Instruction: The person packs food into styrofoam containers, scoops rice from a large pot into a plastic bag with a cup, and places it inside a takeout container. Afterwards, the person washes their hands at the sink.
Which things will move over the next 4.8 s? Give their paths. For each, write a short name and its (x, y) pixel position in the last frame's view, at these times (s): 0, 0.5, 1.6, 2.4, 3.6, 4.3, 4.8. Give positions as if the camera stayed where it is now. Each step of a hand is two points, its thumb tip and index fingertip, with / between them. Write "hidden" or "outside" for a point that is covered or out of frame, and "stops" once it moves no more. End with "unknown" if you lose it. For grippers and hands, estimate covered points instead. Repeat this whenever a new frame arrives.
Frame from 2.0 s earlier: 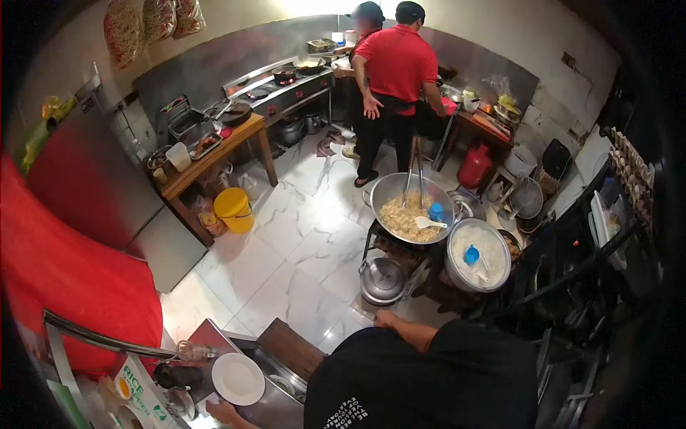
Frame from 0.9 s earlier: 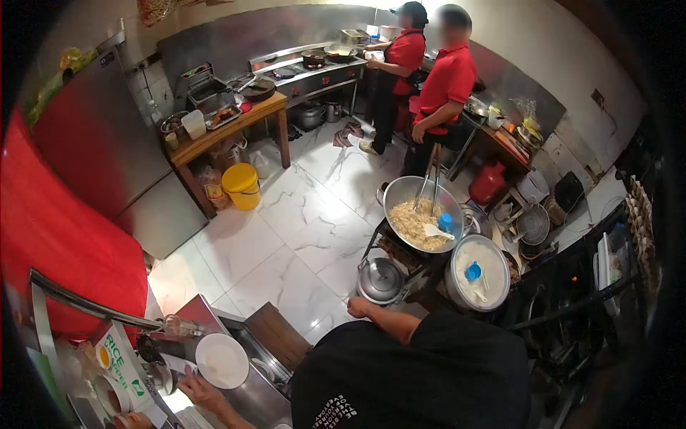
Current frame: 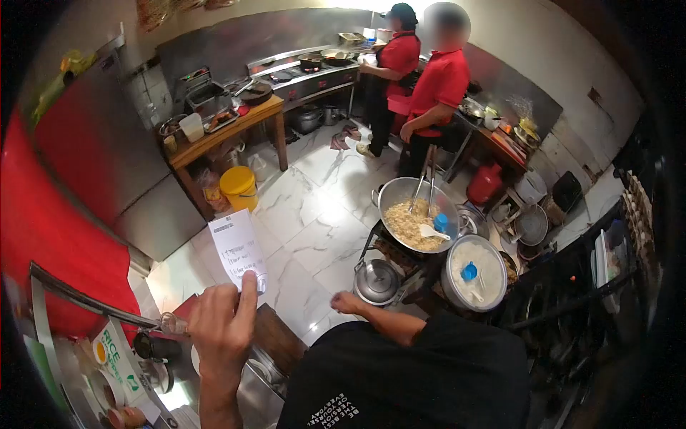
white paper order slip: (238, 250) (228, 281) (183, 400) hidden (188, 403) hidden hidden
left hand: (243, 301)/(247, 278) (243, 321)/(243, 298) (236, 424)/(238, 424) outside (279, 422)/outside (273, 414)/(265, 424) (305, 370)/(297, 370)
right hand: (332, 306)/(334, 306) (239, 291)/(235, 299) (204, 387)/(207, 383) (186, 397)/(181, 387) (369, 313)/(372, 313) (397, 333)/(394, 330) (394, 304)/(396, 305)

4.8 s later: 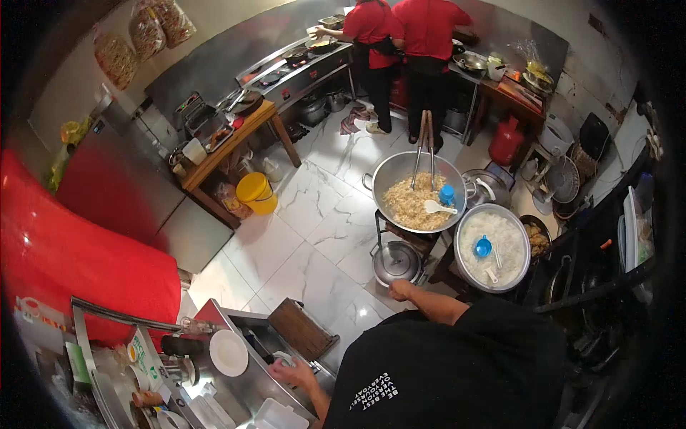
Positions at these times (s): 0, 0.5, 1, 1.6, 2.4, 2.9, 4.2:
left hand: (290, 361)/(281, 361) (368, 329)/(363, 331) (358, 318)/(355, 319) (402, 283)/(400, 285) (486, 337)/(479, 337) (457, 353)/(451, 353) (417, 385)/(412, 385)
right hand: (392, 292)/(395, 293) (433, 292)/(435, 293) (460, 311)/(459, 314) (506, 373)/(506, 373) (567, 367)/(570, 364) (529, 346)/(526, 349) (518, 357)/(511, 360)

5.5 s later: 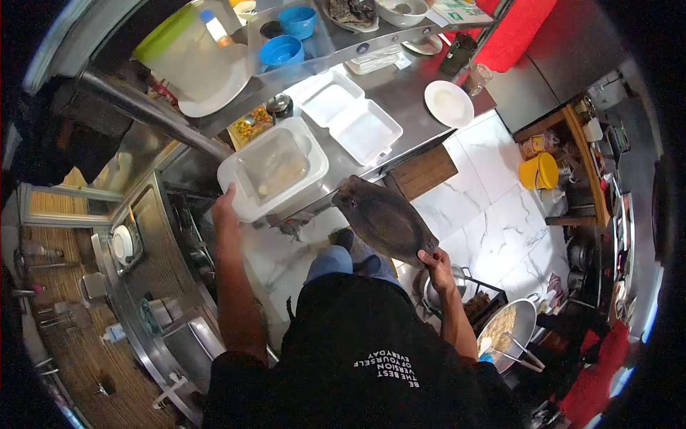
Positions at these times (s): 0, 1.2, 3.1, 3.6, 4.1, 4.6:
translucent lidded plastic tub: (273, 168) (371, 206) (617, 102) (608, 98) stops
left hand: (230, 186)/(238, 191) (314, 203)/(321, 199) (527, 173)/(525, 176) (537, 181)/(534, 184) (543, 186)/(540, 191) (529, 194)/(526, 198)
right hand: (421, 254)/(420, 253) (405, 196)/(400, 201) (620, 113)/(619, 113) (612, 106)/(609, 105) (603, 93)/(600, 91) (601, 103)/(601, 101)

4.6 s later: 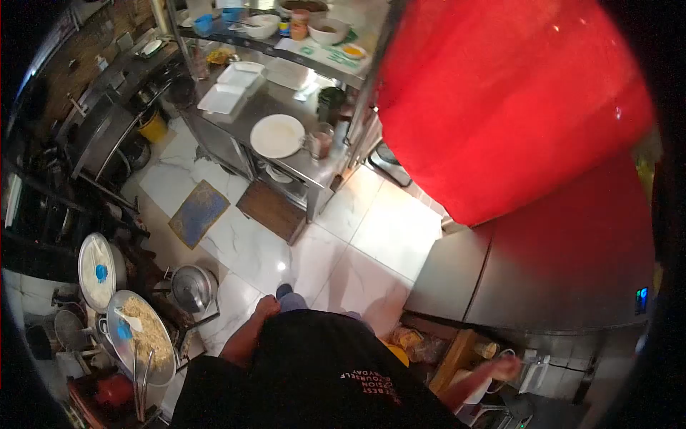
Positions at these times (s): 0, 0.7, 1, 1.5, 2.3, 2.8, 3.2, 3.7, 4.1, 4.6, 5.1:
left hand: (277, 302)/(273, 303) (196, 304)/(200, 309) (177, 274)/(179, 279) (167, 126)/(167, 129) (232, 61)/(233, 60) (219, 86)/(221, 87) (203, 126)/(212, 114) (207, 112)/(218, 102) (223, 111)/(233, 104) (242, 119)/(251, 111) (234, 124)/(253, 107)
right hand: (515, 368)/(517, 364) (286, 226)/(288, 226) (242, 195)/(245, 193) (217, 159)/(220, 158) (159, 232)/(161, 237) (180, 217)/(181, 221) (178, 232)/(179, 237) (167, 245)/(166, 244) (173, 213)/(174, 217) (163, 210)/(163, 214) (171, 214)/(171, 217)

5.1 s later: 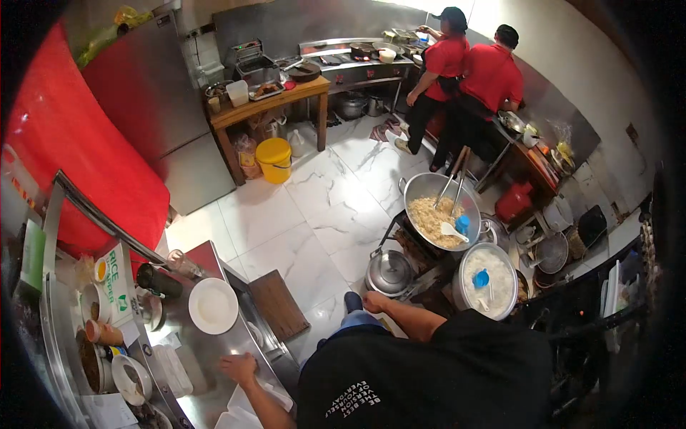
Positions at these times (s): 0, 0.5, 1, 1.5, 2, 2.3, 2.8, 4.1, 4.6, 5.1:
left hand: (247, 355)/(219, 359) (252, 360)/(223, 359) (249, 377)/(222, 380) (258, 388)/(234, 384) (257, 383)/(239, 379) (261, 375)/(258, 377) (247, 351)/(230, 351) outside outside outside
right hand: (363, 305)/(366, 305) (362, 313)/(365, 314) (359, 319)/(360, 318) (346, 314)/(349, 314) (356, 308)/(357, 307) (351, 309)/(353, 309) (364, 309)/(368, 308) (314, 294)/(315, 294) (326, 296)/(325, 296) (351, 292)/(352, 292)

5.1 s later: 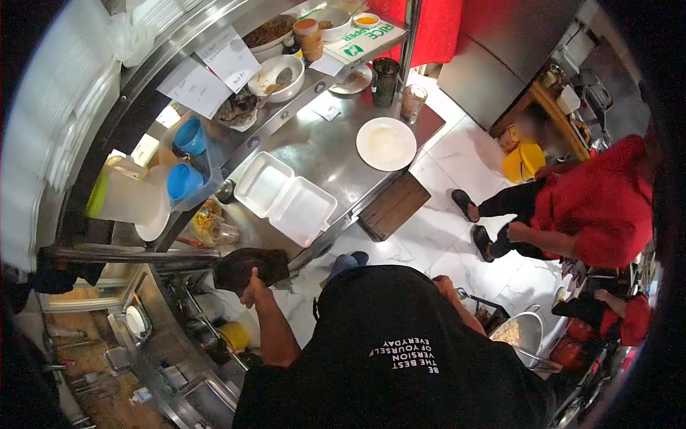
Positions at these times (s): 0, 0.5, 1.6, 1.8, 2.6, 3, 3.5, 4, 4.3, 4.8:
white paper order slip: (326, 108) (326, 108) (326, 108) (326, 108) (326, 108) (326, 108) (312, 95) (301, 98) (265, 84) (232, 102)
dark oval wooden sizzling-plate base: (251, 268) (260, 286) (305, 143) (299, 140) (293, 134) stops
left hand: (255, 271)/(246, 301) (255, 292)/(260, 286) (302, 154)/(295, 146) (305, 140)/(279, 136) (340, 138)/(333, 127) (329, 115)/(329, 107) (306, 103)/(300, 96) (300, 101)/(282, 99) (262, 85)/(259, 84) (222, 105)/(223, 112)
right hand: (432, 280)/(430, 281) (429, 254)/(428, 258) (432, 318)/(434, 317) (409, 330)/(411, 329) (414, 326)/(414, 325) (414, 322)/(414, 321) (406, 316)/(406, 316) (389, 304)/(388, 305) (390, 306)/(390, 307) (391, 299)/(389, 301)

